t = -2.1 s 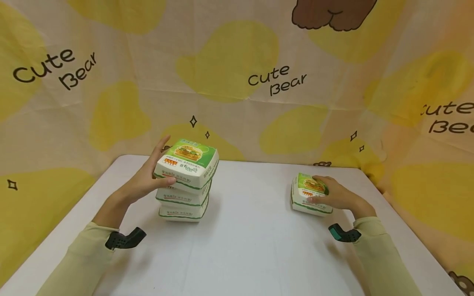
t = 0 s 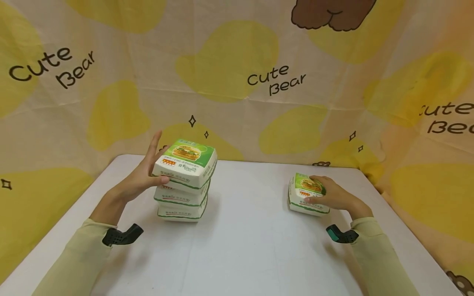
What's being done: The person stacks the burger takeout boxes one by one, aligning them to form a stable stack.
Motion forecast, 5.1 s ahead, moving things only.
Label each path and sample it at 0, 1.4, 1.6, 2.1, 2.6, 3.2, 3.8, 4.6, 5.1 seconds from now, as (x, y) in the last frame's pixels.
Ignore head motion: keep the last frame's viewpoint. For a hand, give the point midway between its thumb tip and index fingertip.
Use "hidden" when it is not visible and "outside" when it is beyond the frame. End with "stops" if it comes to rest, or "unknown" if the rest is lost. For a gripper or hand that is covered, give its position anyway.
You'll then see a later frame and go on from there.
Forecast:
green and white burger box: (308, 195) (309, 195) (307, 195) (297, 185) (284, 167) (258, 154) (222, 147) (203, 143) (179, 142)
left hand: (163, 155) (163, 159) (164, 159) (165, 160) (164, 159) (167, 158) (168, 158) (170, 159) (174, 171)
right hand: (304, 189) (305, 190) (306, 192) (298, 181) (286, 166) (259, 150) (224, 143) (205, 138) (180, 134)

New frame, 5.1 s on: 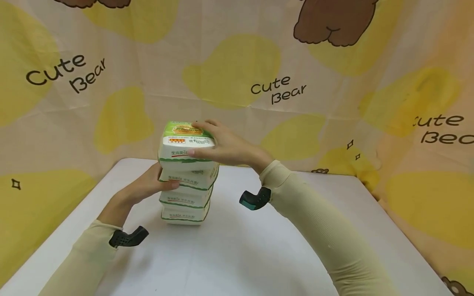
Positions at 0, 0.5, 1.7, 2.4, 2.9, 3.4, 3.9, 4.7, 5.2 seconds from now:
left hand: (180, 174) (178, 172) (179, 173) (179, 174) (179, 174) (177, 167) (178, 170) (176, 166) (167, 162)
right hand: (188, 138) (190, 136) (191, 137) (192, 138) (193, 138) (193, 138) (191, 135) (194, 135) (198, 132)

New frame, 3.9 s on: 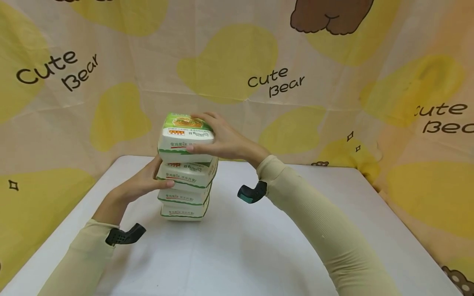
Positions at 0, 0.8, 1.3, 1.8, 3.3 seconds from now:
left hand: (175, 167) (172, 163) (163, 159) (147, 157) (140, 147)
right hand: (186, 131) (189, 131) (192, 128) (216, 125) (249, 150)

